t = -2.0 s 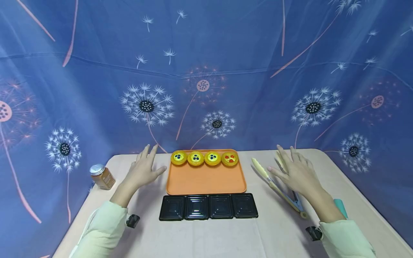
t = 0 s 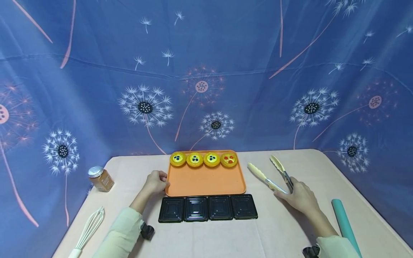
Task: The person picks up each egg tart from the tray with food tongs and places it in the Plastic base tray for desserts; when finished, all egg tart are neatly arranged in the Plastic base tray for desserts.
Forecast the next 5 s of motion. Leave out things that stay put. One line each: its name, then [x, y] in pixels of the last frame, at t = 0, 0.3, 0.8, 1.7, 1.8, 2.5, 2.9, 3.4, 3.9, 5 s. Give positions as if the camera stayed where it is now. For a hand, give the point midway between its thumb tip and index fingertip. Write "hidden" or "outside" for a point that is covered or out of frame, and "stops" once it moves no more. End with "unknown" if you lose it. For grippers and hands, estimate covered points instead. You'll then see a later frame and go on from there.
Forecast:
metal tongs with cream tips: [279, 183] [281, 184] [283, 174] [259, 169] [258, 168] [254, 165] [256, 162] [258, 163] [267, 174] [278, 206]
egg tart with red berries: [228, 160] [228, 160] [228, 160] [228, 160] [228, 160] [229, 159] [230, 156] [231, 158] [237, 168] [246, 201]
right hand: [289, 188] [288, 188] [289, 184] [265, 171] [264, 170] [259, 167] [261, 164] [265, 165] [276, 177] [288, 211]

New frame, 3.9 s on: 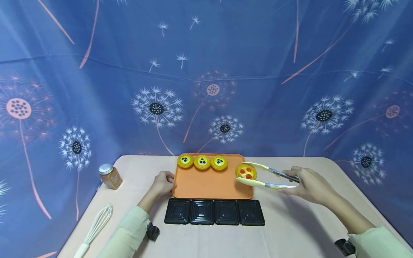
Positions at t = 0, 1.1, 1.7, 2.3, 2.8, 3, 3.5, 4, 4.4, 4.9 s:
metal tongs with cream tips: [276, 180] [287, 214] [284, 215] [286, 212] [280, 197] [275, 185] [255, 166] [245, 167] stops
egg tart with red berries: [246, 173] [253, 206] [252, 209] stops
right hand: [286, 184] [297, 220] [295, 223] [295, 216] [291, 202] [286, 190] [265, 169] [253, 169] [251, 169] [250, 170]

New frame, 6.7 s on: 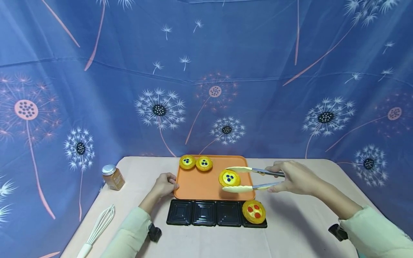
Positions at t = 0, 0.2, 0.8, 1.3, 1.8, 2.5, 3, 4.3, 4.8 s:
metal tongs with cream tips: [261, 179] [261, 188] [260, 201] [258, 206] [259, 206] [259, 197] [258, 187] [229, 166] [227, 166]
egg tart with blueberries: [230, 179] [228, 189] [228, 204] [228, 210] stops
right hand: [271, 182] [272, 191] [269, 204] [268, 210] [269, 210] [269, 201] [267, 190] [237, 168] [235, 169]

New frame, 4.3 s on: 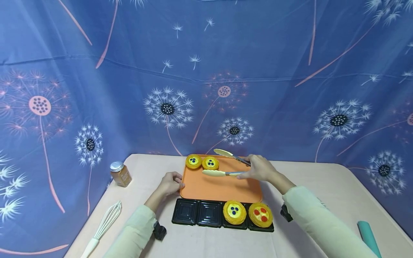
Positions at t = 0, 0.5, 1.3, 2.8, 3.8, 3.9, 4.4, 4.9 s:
metal tongs with cream tips: [236, 167] [234, 167] [230, 167] [243, 173] [244, 193] [244, 194] [241, 204] [239, 206]
egg tart with blueberries: [210, 164] [210, 164] [211, 164] [216, 172] [214, 193] [212, 194] [211, 206] [210, 209]
right hand: [244, 170] [242, 170] [239, 170] [254, 177] [255, 196] [254, 197] [251, 207] [248, 210]

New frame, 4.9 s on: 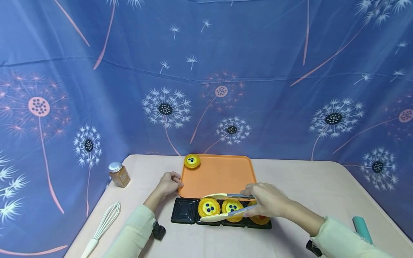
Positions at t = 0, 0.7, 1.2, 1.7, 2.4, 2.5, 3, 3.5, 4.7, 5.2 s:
metal tongs with cream tips: [237, 204] [236, 204] [236, 201] [234, 186] [223, 169] [220, 169] [214, 167] [212, 166] [219, 170] [223, 177]
egg tart with blueberries: [192, 161] [192, 161] [192, 161] [192, 161] [192, 161] [192, 161] [192, 161] [191, 161] [194, 167] [194, 176]
right hand: [246, 208] [245, 208] [246, 204] [244, 189] [230, 172] [228, 172] [224, 176] [222, 174] [227, 176] [232, 181]

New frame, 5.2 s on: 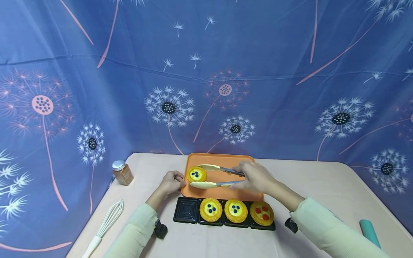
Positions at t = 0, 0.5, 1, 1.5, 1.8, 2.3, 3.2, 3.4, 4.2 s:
metal tongs with cream tips: [226, 177] [222, 189] [220, 196] [217, 200] [216, 200] [215, 201] [243, 183] [255, 177] [294, 180]
egg tart with blueberries: [197, 176] [189, 190] [188, 200] [188, 206] stops
right hand: [235, 181] [231, 193] [229, 199] [224, 203] [223, 203] [223, 204] [252, 188] [264, 182] [301, 192]

